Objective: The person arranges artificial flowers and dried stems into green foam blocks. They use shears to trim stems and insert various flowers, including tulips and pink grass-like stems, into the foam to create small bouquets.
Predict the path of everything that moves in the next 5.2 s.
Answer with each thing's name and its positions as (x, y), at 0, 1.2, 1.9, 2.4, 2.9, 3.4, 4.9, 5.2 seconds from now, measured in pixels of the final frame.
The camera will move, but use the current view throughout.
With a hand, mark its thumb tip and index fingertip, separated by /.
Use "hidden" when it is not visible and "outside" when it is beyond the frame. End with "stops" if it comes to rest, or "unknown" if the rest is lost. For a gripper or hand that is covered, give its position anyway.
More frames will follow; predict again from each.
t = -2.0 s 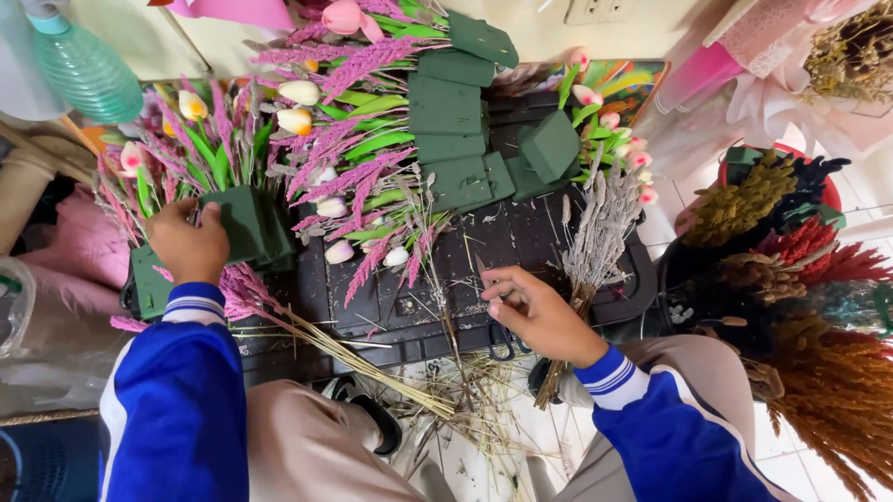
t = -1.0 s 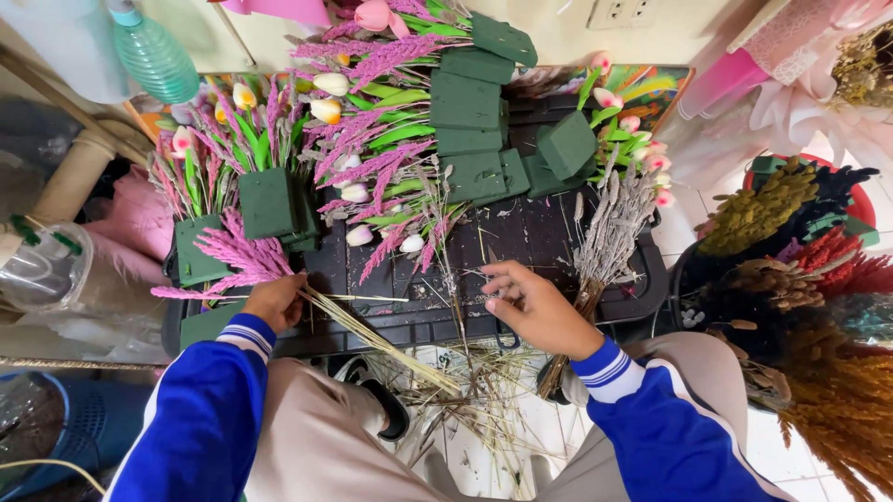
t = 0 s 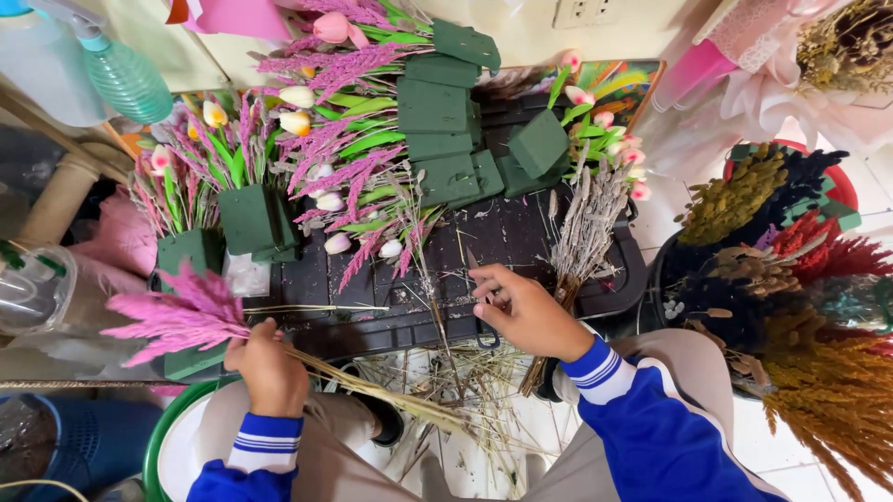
bunch of pink grass stems: (258, 342) (258, 291) stops
few gray dried stems: (420, 254) (420, 254) (422, 263) (558, 173) stops
green foam block for pink tulips: (539, 144) (539, 144) (539, 144) (539, 144) (536, 139) (507, 138) (456, 294) (458, 290)
pink and cream tulip: (565, 72) (565, 72) (565, 72) (565, 72) (565, 72) (570, 52) (431, 217) (451, 217)
pink and cream tulip with a splayed petal: (578, 100) (578, 100) (578, 100) (578, 100) (578, 100) (568, 86) (497, 218) (526, 196)
pink and cream tulip: (597, 124) (597, 124) (597, 124) (597, 124) (597, 124) (566, 113) (538, 196) (561, 200)
left hand: (270, 326)/(244, 336) (490, 266)/(478, 235) (438, 314)/(439, 319) (541, 182)/(530, 146) (526, 152)/(504, 138) (486, 165)/(477, 139) (468, 294)/(455, 267) (461, 297)/(450, 272)
right hand: (483, 306)/(472, 271) (500, 318)/(490, 290) (507, 325)/(502, 298) (576, 285)/(583, 287) (518, 256)/(512, 218) (538, 221)/(576, 191) (474, 277)/(469, 280) (481, 260)/(474, 258)

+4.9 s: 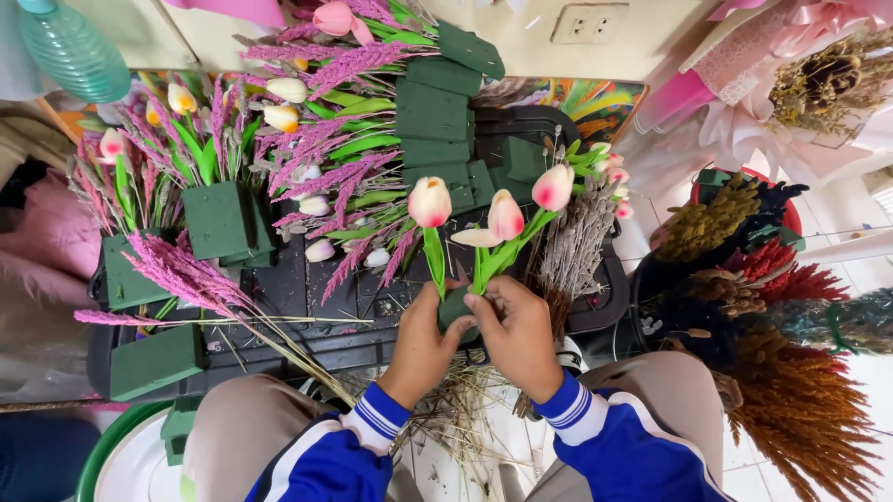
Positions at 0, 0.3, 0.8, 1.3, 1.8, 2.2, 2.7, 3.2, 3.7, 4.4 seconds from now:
green foam block for pink tulips: (459, 314) (460, 309) (445, 308) (444, 310) (445, 308) (440, 309) (440, 312) (434, 312) stops
pink and cream tulip: (431, 230) (449, 231) (402, 244) (392, 248) (395, 265) (393, 255) (400, 252) (386, 248) (378, 243) (384, 231)
pink and cream tulip with a splayed petal: (500, 234) (529, 214) (563, 263) (536, 281) (517, 275) (495, 272) (483, 255) (470, 264) (461, 276) (449, 273)
pink and cream tulip: (539, 213) (559, 219) (516, 224) (515, 226) (528, 229) (525, 225) (528, 232) (515, 226) (511, 221) (513, 216)
left hand: (472, 315)/(460, 285) (464, 317)/(453, 290) (451, 312)/(438, 286) (451, 311)/(438, 287) (448, 312)/(440, 287) (451, 315)/(440, 288) (453, 318)/(444, 290) (449, 318)/(440, 288) (441, 318)/(429, 279) (442, 312)/(435, 270)
right hand: (479, 297)/(474, 300) (489, 280)/(482, 278) (506, 293)/(501, 285) (484, 302)/(482, 293) (473, 301)/(472, 303) (470, 304)/(468, 301) (463, 297)/(463, 295) (450, 301)/(454, 301) stops

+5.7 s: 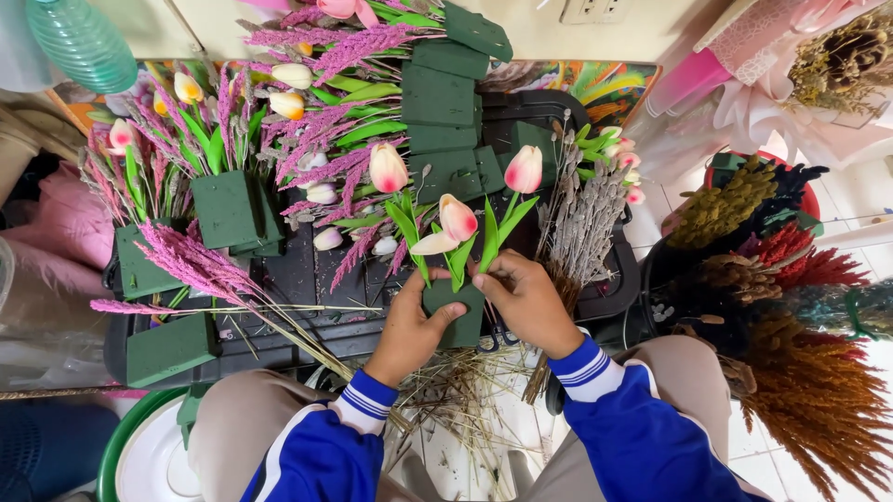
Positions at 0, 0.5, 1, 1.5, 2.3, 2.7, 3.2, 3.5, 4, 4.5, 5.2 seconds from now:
green foam block for pink tulips: (453, 311) (457, 310) (460, 311) (468, 319) (473, 320) (473, 320) (470, 323) stops
pink and cream tulip: (400, 205) (401, 195) (390, 195) (430, 209) (431, 215) (431, 213) (422, 208) (431, 210) (420, 208) (406, 205) (409, 211)
pink and cream tulip with a splayed petal: (456, 234) (455, 218) (446, 213) (490, 245) (491, 255) (492, 253) (478, 238) (488, 245) (480, 240) (465, 230) (469, 239)
pink and cream tulip: (511, 208) (512, 197) (510, 192) (575, 154) (572, 150) (560, 151) (522, 161) (541, 167) (529, 178) (509, 190) (507, 207)
left hand: (461, 305)/(451, 278) (461, 300)/(451, 273) (470, 302)/(455, 278) (478, 318)/(464, 296) (485, 321)/(472, 295) (481, 319)/(469, 296) (482, 317)/(469, 295) (487, 322)/(473, 300) (485, 318)/(470, 297) (476, 314)/(464, 295) (478, 318)/(466, 299)
right hand: (482, 273)/(475, 278) (488, 262)/(477, 267) (483, 260)/(479, 269) (523, 248)/(509, 251) (519, 251)/(507, 262) (517, 253)/(504, 261) (498, 264)/(490, 274) (517, 245)/(509, 256) (507, 260)/(498, 268) (492, 265)/(488, 275) (497, 267)/(490, 274)

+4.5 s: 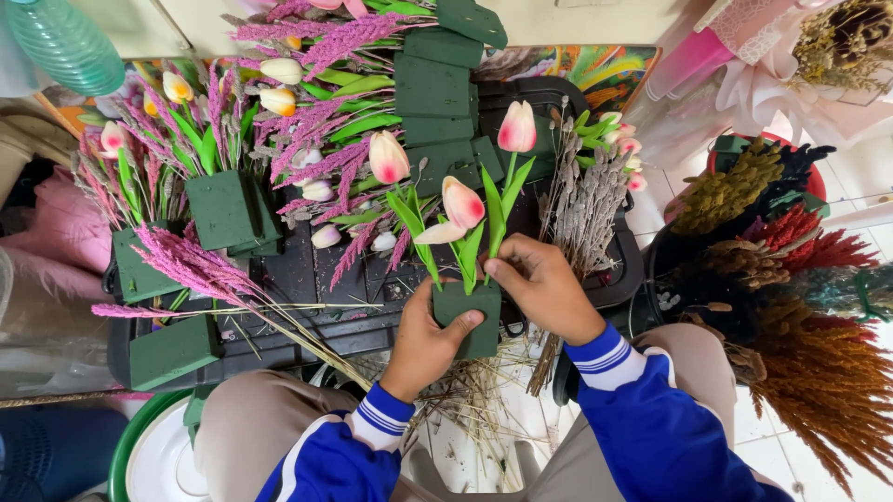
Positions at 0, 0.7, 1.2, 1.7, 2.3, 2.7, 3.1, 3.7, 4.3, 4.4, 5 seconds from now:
green foam block for pink tulips: (466, 319) (466, 322) (467, 321) (465, 322) (452, 303) (453, 300) (463, 308) (455, 319) (455, 340) stops
pink and cream tulip: (402, 199) (405, 206) (405, 206) (402, 207) (370, 193) (381, 193) (385, 209) (389, 208) (278, 181) (286, 176) (346, 182)
pink and cream tulip with a splayed petal: (463, 223) (468, 232) (466, 232) (463, 230) (428, 206) (437, 214) (442, 229) (456, 219) (424, 274) (422, 275) (428, 265)
pink and cream tulip: (507, 181) (505, 198) (506, 200) (502, 204) (467, 178) (477, 184) (481, 191) (485, 197) (455, 230) (454, 231) (459, 224)
left hand: (477, 309)/(463, 289) (478, 312)/(466, 293) (476, 311)/(464, 292) (475, 311)/(462, 292) (461, 292)/(445, 273) (464, 294)/(450, 273) (424, 269)/(435, 265) (417, 268)/(428, 270) (334, 228)/(348, 229) (341, 226)/(355, 225) (380, 233)/(395, 234)
right hand: (491, 258)/(487, 269) (497, 260)/(489, 267) (495, 257)/(487, 271) (493, 259)/(488, 274) (485, 275)/(474, 257) (460, 309)/(456, 270) (466, 307)/(463, 272) (447, 302)/(443, 258) (448, 332)/(440, 293) (450, 336)/(442, 303) (440, 331)/(437, 274)

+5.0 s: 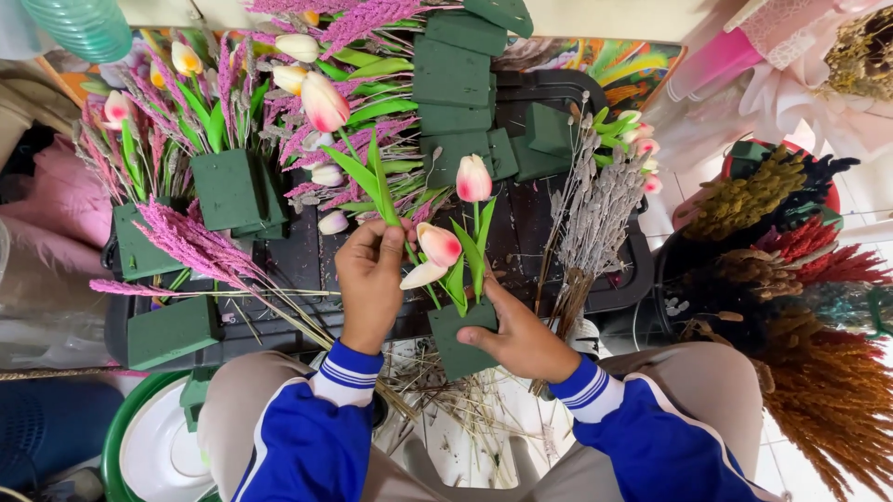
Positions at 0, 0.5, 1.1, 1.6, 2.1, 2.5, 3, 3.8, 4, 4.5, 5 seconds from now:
green foam block for pink tulips: (465, 337) (467, 338) (467, 338) (471, 333) (473, 330) (475, 330) (475, 320) (474, 322) (476, 322) (480, 318) (473, 314)
pink and cream tulip: (361, 169) (362, 169) (383, 173) (383, 179) (394, 180) (408, 188) (380, 180) (406, 189) (411, 192) (423, 206) (406, 199)
pink and cream tulip with a splayed petal: (441, 259) (439, 261) (438, 262) (451, 250) (452, 245) (453, 241) (442, 214) (445, 220) (448, 216) (453, 214) (440, 216)
pink and cream tulip: (476, 219) (476, 220) (474, 220) (487, 214) (489, 210) (489, 209) (470, 186) (481, 193) (486, 190) (491, 187) (481, 182)
left hand: (395, 223)/(409, 225) (393, 224)/(406, 224) (407, 231)/(420, 234) (412, 234)/(424, 237) (421, 237)/(433, 241) (432, 249)/(439, 251) (414, 238)/(426, 239) (432, 251)/(442, 255) (438, 255)/(447, 256) (451, 266)/(458, 268) (432, 251)/(446, 249)
right hand: (451, 327)/(450, 269) (454, 327)/(450, 282) (454, 324)/(453, 287) (463, 322)/(464, 295) (463, 316)/(464, 290) (466, 314)/(469, 291) (465, 302)/(467, 285) (467, 297)/(473, 290) (469, 295)/(475, 289) (475, 295)/(482, 288) (467, 296)/(474, 284)

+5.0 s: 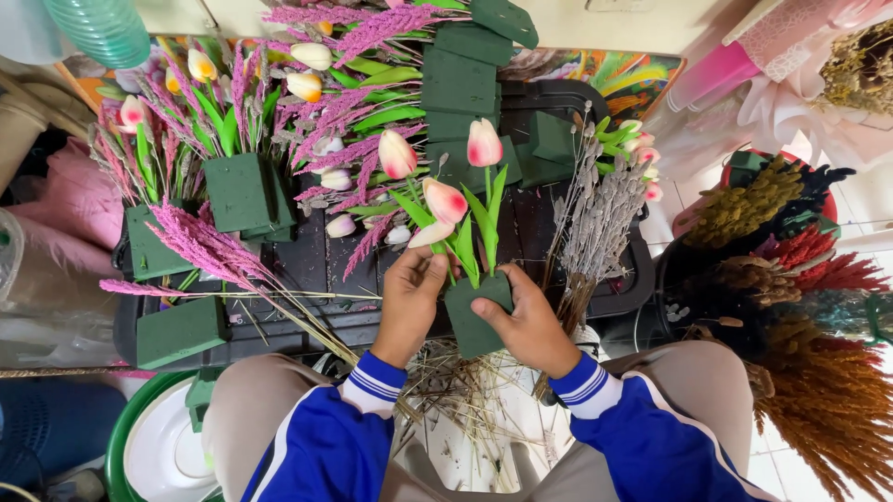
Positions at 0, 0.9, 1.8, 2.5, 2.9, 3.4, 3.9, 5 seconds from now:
green foam block for pink tulips: (480, 315) (486, 316) (496, 306) (503, 305) (457, 270) (461, 281) (478, 268) (455, 261)
pink and cream tulip: (416, 202) (432, 211) (478, 189) (480, 187) (416, 149) (421, 162) (446, 146) (420, 162)
pink and cream tulip with a splayed petal: (448, 219) (464, 215) (514, 209) (516, 207) (452, 163) (457, 177) (496, 160) (446, 161)
pink and cream tulip: (488, 187) (502, 189) (540, 189) (551, 189) (482, 143) (485, 157) (514, 121) (470, 155)
left hand: (440, 253)/(453, 252) (456, 263)/(465, 264) (496, 297)/(491, 282) (503, 294)/(499, 279) (459, 259)/(452, 245) (461, 273)/(454, 256) (482, 296)/(474, 275) (453, 296)/(418, 267)
right hand: (474, 297)/(481, 286) (479, 292)/(486, 285) (533, 244)/(517, 251) (534, 246)/(522, 255) (502, 293)/(494, 277) (477, 299)/(479, 280) (491, 284)/(485, 271) (470, 278)/(474, 264)

